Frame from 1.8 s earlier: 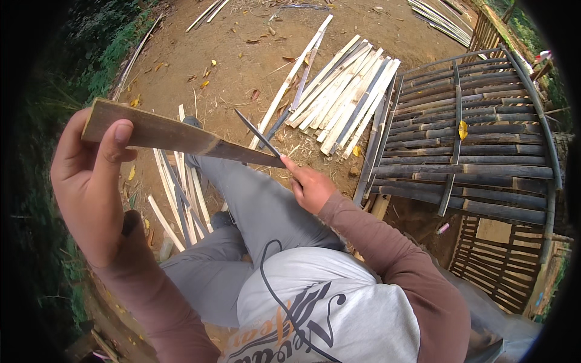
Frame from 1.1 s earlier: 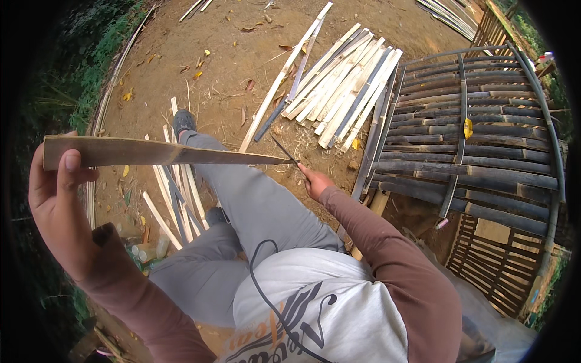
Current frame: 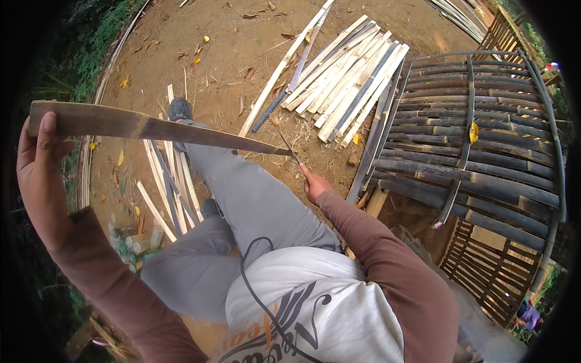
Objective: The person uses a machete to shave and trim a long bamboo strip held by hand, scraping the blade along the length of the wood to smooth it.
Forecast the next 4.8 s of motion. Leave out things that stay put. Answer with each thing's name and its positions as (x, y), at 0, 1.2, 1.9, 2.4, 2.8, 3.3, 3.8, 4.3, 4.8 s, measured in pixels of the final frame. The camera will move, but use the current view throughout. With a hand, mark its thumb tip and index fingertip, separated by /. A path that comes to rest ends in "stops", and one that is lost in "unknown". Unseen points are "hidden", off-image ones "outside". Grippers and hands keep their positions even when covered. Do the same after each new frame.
flat bamboo strip: (163, 130) (173, 163) (169, 165) (213, 153) (203, 139) (193, 143) (178, 144) (162, 145) (157, 149)
dark-bladed machete: (291, 152) (310, 134) (267, 146) (273, 144) (282, 148) (261, 143) (281, 151) (250, 138) (248, 135)
left hand: (48, 120)/(52, 110) (53, 169)/(62, 154) (50, 153)/(67, 142) (68, 121)/(86, 115) (66, 97)/(80, 92) (64, 117)/(75, 113) unknown
right hand: (308, 183)/(303, 165) (323, 169)/(323, 142) (290, 187)/(283, 163) (293, 179)/(284, 155) (294, 174)/(285, 154) (281, 174)/(273, 150) (287, 171)/(277, 152) (280, 175)/(268, 155) (283, 173)/(270, 153)

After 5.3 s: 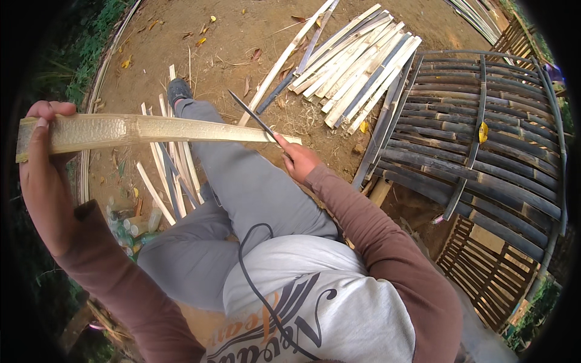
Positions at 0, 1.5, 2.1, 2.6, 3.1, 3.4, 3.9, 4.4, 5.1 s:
flat bamboo strip: (159, 129) (161, 140) (161, 139) (160, 136) (165, 133) (163, 143) (166, 144) (162, 148) (157, 152)
dark-bladed machete: (257, 119) (277, 130) (297, 145) (301, 154) (304, 149) (301, 147) (273, 130) (271, 134) (291, 136)
left hand: (42, 123)/(57, 106) (43, 137)/(53, 124) (43, 143)/(53, 123) (45, 133)/(56, 117) (44, 127)/(56, 112) (43, 147)/(49, 137) (42, 149)/(54, 132) (45, 154)/(57, 136) (44, 162)/(55, 144)
right hand: (289, 159)/(279, 136) (298, 162)/(295, 140) (297, 172)/(305, 174) (309, 181)/(314, 182) (315, 176)/(319, 176) (313, 175)/(319, 174) (290, 166)/(295, 167) (290, 166)/(294, 164) (302, 164)/(307, 163)

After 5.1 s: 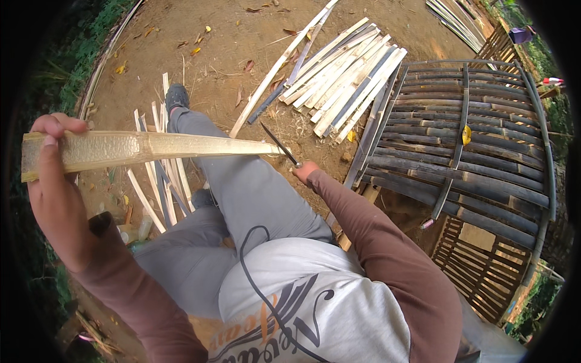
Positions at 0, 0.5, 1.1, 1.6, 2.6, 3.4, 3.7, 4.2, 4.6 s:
flat bamboo strip: (163, 145) (160, 150) (192, 86) (208, 82) (195, 82) (178, 84) (194, 79) (188, 39) (174, 60)
dark-bladed machete: (281, 145) (302, 164) (296, 158) (288, 141) (288, 147) (283, 145) (283, 140) (283, 111) (262, 119)
left hand: (48, 141)/(62, 125) (50, 142)/(64, 128) (109, 16)/(121, 17) (125, 28)/(134, 1) (122, 13)/(138, 18) (115, 3)/(123, 18) outside/(137, 5) outside outside
right hand: (291, 172)/(296, 171) (305, 181)/(311, 185) (299, 182)/(303, 187) (296, 175)/(299, 178) (295, 178)/(296, 183) (300, 176)/(300, 176) (303, 169)/(308, 182) (298, 136)/(299, 153) (286, 135)/(292, 155)

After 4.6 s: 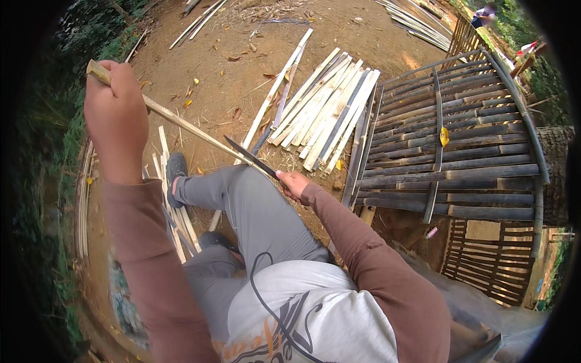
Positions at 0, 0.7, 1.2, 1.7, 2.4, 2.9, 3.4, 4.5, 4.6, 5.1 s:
flat bamboo strip: (177, 120) (171, 125) (175, 140) (172, 134) (173, 135) (169, 141) (176, 135) (172, 137) (177, 135) (165, 140)
dark-bladed machete: (255, 161) (256, 163) (245, 162) (265, 168) (258, 164) (242, 163) (265, 166) (257, 165) (260, 163) (244, 161)
left hand: (122, 64)/(125, 69) (112, 76)/(114, 84) (92, 95)/(98, 99) (96, 90)/(100, 95) (91, 85)/(94, 97) (91, 96)/(97, 104) (94, 90)/(101, 99) (95, 91)/(102, 98) (97, 91)/(105, 98) (93, 99)/(100, 106)
right hand: (278, 172)/(286, 190) (278, 172)/(287, 189) (272, 172)/(280, 192) (278, 174)/(289, 190) (275, 171)/(286, 186) (269, 172)/(280, 188) (276, 173)/(286, 187) (269, 171)/(281, 187) (271, 170)/(284, 187) (265, 168)/(278, 185)

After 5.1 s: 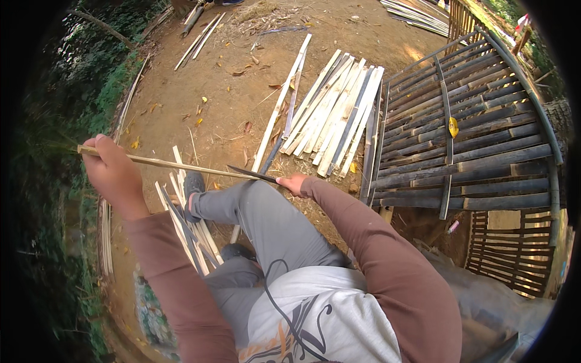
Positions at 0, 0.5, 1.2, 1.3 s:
flat bamboo strip: (171, 164) (165, 169) (183, 166) (183, 165)
dark-bladed machete: (255, 174) (250, 175) (283, 183) (282, 183)
right hand: (276, 179)/(291, 194) (275, 182)/(288, 197) (295, 186)/(306, 202) (292, 185)/(304, 201)

